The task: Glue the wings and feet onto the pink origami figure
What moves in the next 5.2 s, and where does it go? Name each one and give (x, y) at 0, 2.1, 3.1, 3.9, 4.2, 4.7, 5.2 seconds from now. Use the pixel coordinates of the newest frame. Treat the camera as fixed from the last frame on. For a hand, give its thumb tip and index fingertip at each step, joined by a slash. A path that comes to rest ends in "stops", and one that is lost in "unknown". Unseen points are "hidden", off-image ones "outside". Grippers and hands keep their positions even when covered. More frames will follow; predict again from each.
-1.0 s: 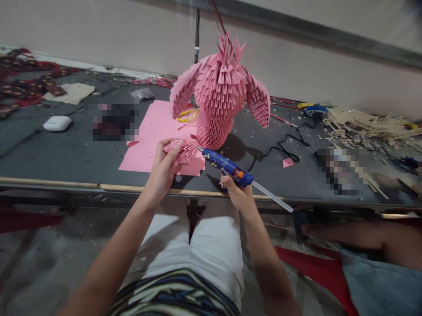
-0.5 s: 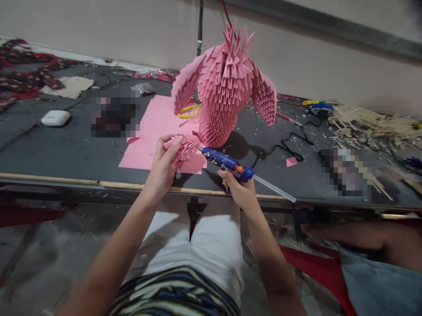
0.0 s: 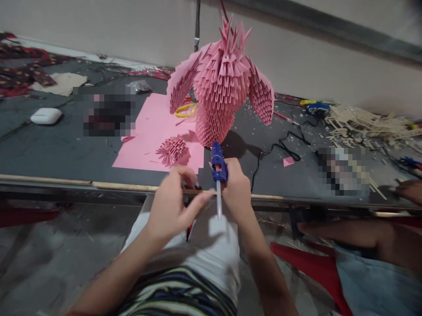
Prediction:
blue hot glue gun: (218, 164) hidden (230, 164) (231, 162) (232, 163) (227, 167) (230, 165)
left hand: (208, 187)/(193, 178) (190, 154)/(176, 137) (186, 160)/(175, 142) (186, 160)/(175, 142) (186, 161)/(175, 142) (184, 157)/(176, 143) (184, 156)/(176, 143)

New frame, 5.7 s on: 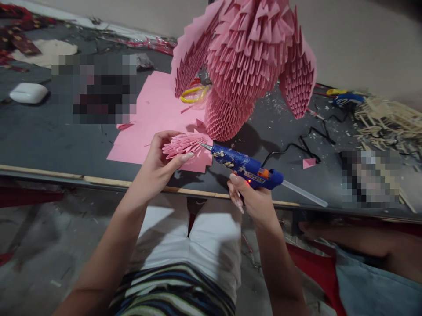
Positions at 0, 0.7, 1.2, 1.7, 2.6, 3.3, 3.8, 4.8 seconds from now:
right hand: (227, 175)/(234, 192) (225, 172)/(233, 188) (225, 169)/(233, 186) (234, 167)/(232, 176) (234, 171)/(237, 190) (229, 168)/(236, 186) (224, 179)/(224, 182) (217, 176)/(228, 186)

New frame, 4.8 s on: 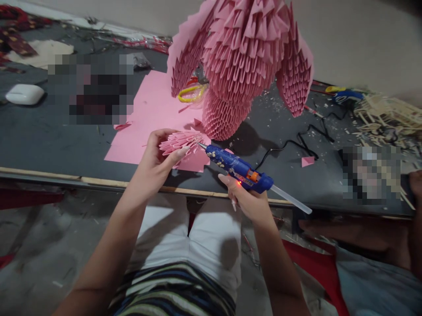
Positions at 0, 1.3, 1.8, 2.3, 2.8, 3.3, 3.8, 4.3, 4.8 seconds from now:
blue hot glue gun: (238, 168) (243, 165) (242, 167) (242, 168) (241, 165) (239, 165) (238, 165) (273, 163) (264, 159)
pink origami foot: (182, 143) (178, 139) (182, 141) (183, 141) (183, 142) (183, 143) (182, 141) (182, 137) (186, 125)
left hand: (186, 148)/(178, 134) (177, 144)/(174, 120) (183, 149)/(177, 133) (184, 149)/(177, 133) (184, 149)/(178, 132) (181, 149)/(177, 134) (181, 147)/(175, 133) (188, 148)/(179, 123) (200, 137)/(183, 113)
right hand: (215, 175)/(226, 185) (224, 168)/(232, 175) (225, 175)/(224, 181) (221, 175)/(222, 180) (219, 170)/(233, 185) (219, 172)/(230, 181) (232, 173)/(234, 172) (252, 165)/(254, 171) (250, 162)/(256, 164)

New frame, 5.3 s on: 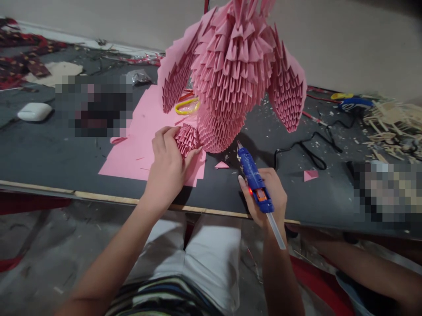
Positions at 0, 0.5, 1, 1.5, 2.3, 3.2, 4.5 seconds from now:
blue hot glue gun: (254, 178) (253, 177) (251, 176) (253, 175) (250, 174) (253, 170) (235, 148)
pink origami foot: (187, 140) (192, 140) (190, 143) (192, 143) (194, 143) (188, 150) (193, 143)
left hand: (204, 153)/(185, 129) (207, 152)/(190, 129) (190, 160)/(191, 130) (187, 155)/(188, 137) (192, 154)/(192, 135) (145, 159)/(144, 141) (198, 158)/(192, 129)
right hand: (241, 180)/(247, 183) (240, 180)/(246, 184) (239, 178)/(245, 179) (240, 178)/(244, 179) (238, 180)/(243, 179) (241, 176)/(244, 171) (223, 160)/(232, 125)

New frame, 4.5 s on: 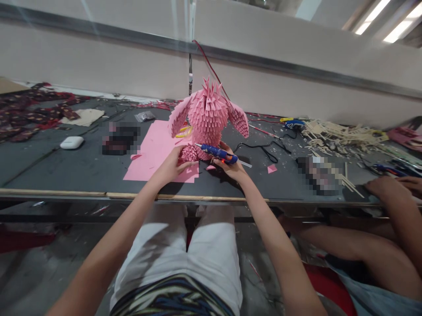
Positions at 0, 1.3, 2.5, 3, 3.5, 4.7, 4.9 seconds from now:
blue hot glue gun: (218, 154) (216, 154) (217, 153) (233, 152) (235, 161) (240, 160) (241, 161)
pink origami foot: hidden hidden hidden hidden hidden (191, 104) (183, 93)
left hand: (195, 162)/(189, 145) (192, 163)/(189, 145) (188, 165)/(185, 142) (166, 175)/(168, 156) (154, 166)/(154, 153) (196, 110)/(192, 105) (194, 92)/(186, 96)
right hand: (211, 160)/(214, 140) (211, 161)/(214, 138) (212, 160)/(213, 141) (226, 157)/(229, 140) (228, 166)/(231, 150) (236, 163)/(232, 164) (235, 162)/(231, 162)

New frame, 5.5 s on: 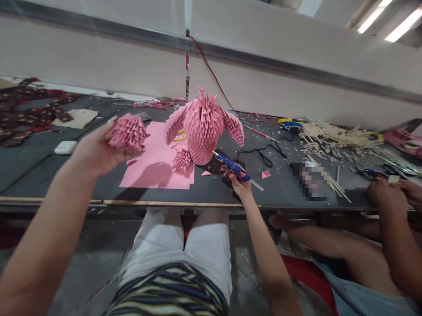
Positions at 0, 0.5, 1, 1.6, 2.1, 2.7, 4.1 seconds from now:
blue hot glue gun: (233, 167) (233, 171) (226, 186) (234, 184) (228, 185) (223, 189) (225, 185)
pink origami foot: (129, 133) (187, 177) (183, 176) (184, 182) stops
left hand: (118, 116)/(140, 126) (181, 179)/(183, 166) (190, 189)/(182, 165) (190, 194)/(186, 169) (192, 197)/(189, 174) (190, 192)/(182, 169) (188, 191)/(184, 167)
right hand: (228, 175)/(226, 171) (225, 177)/(224, 174) (219, 193)/(221, 193) (228, 191)/(222, 189) (222, 192)/(219, 192) (217, 197)/(219, 197) (212, 189)/(225, 194)

